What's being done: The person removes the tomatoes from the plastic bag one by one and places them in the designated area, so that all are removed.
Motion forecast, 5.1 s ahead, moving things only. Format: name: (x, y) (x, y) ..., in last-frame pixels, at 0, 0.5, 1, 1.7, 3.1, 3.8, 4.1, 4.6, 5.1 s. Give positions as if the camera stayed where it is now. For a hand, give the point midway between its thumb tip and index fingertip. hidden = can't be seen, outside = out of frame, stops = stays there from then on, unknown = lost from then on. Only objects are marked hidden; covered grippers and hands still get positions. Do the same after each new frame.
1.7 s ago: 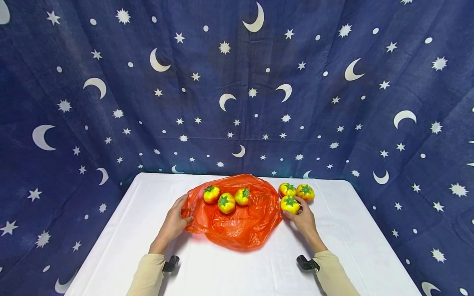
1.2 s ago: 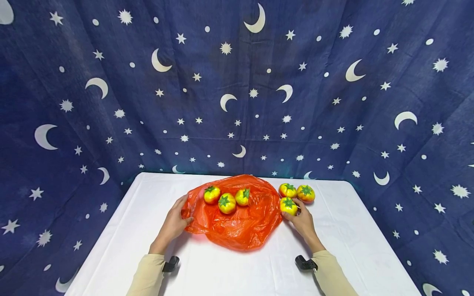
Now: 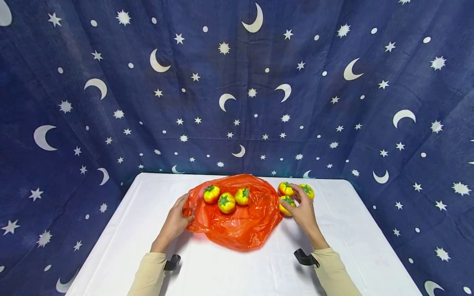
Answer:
yellow tomato with green stem: (227, 203) (227, 203) (227, 203) (227, 203) (224, 205) (224, 205) (225, 203) (236, 201) (254, 196)
right hand: (287, 194) (275, 193) (257, 195) (233, 199) (222, 205) (222, 205) (223, 202) (235, 200) (254, 195)

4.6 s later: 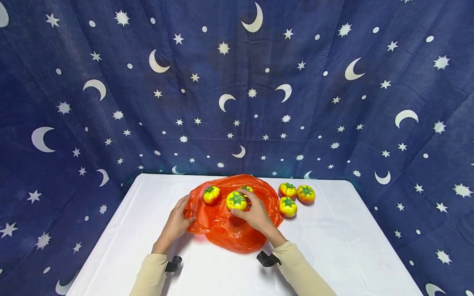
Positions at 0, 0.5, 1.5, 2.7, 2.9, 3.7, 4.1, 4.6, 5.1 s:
yellow tomato with green stem: (236, 202) (254, 198) (285, 197) (308, 204) (310, 206) (307, 209) stops
right hand: (235, 201) (254, 197) (286, 196) (310, 202) (313, 204) (310, 208) (310, 208) (314, 202) (301, 196)

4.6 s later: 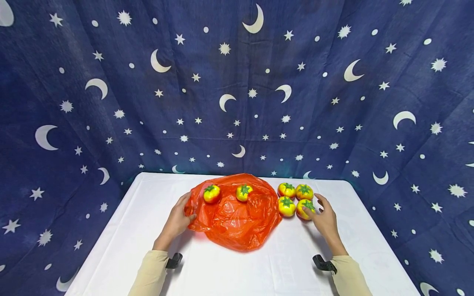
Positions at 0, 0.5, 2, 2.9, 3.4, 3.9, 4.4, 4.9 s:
right hand: (313, 201) (300, 195) (235, 196) (219, 189) (215, 190) (214, 192) (212, 194) (212, 196)

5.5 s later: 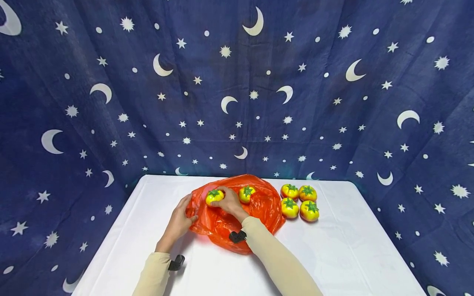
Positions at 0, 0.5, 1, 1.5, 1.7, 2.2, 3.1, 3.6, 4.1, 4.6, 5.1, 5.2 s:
yellow tomato with green stem: (215, 197) (215, 198) (219, 199) (225, 200) (228, 199) (243, 200) (269, 207) (283, 211) (291, 218) (292, 224) stops
right hand: (215, 197) (215, 197) (218, 199) (225, 200) (229, 199) (244, 200) (271, 207) (285, 212) (294, 218) (297, 225) stops

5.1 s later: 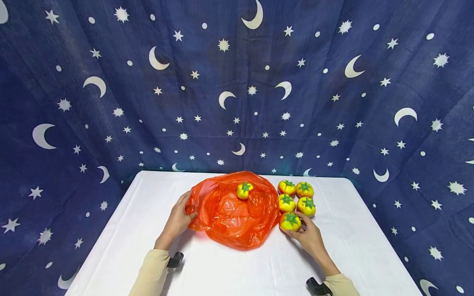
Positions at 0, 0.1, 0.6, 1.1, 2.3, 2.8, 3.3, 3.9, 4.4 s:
right hand: (294, 224) (295, 224) (300, 219) (292, 205) (254, 188) (250, 185) (247, 186) (246, 186) (244, 190)

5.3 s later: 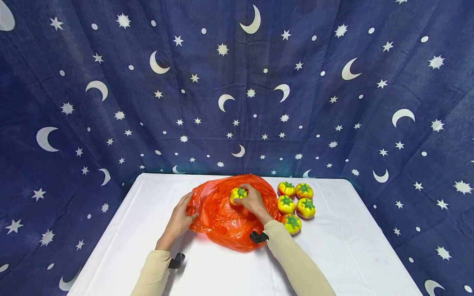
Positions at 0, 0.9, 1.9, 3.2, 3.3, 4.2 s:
yellow tomato with green stem: (238, 196) (236, 196) (256, 199) (296, 203) (299, 204) (320, 221)
right hand: (237, 195) (235, 195) (255, 199) (297, 202) (301, 203) (323, 220)

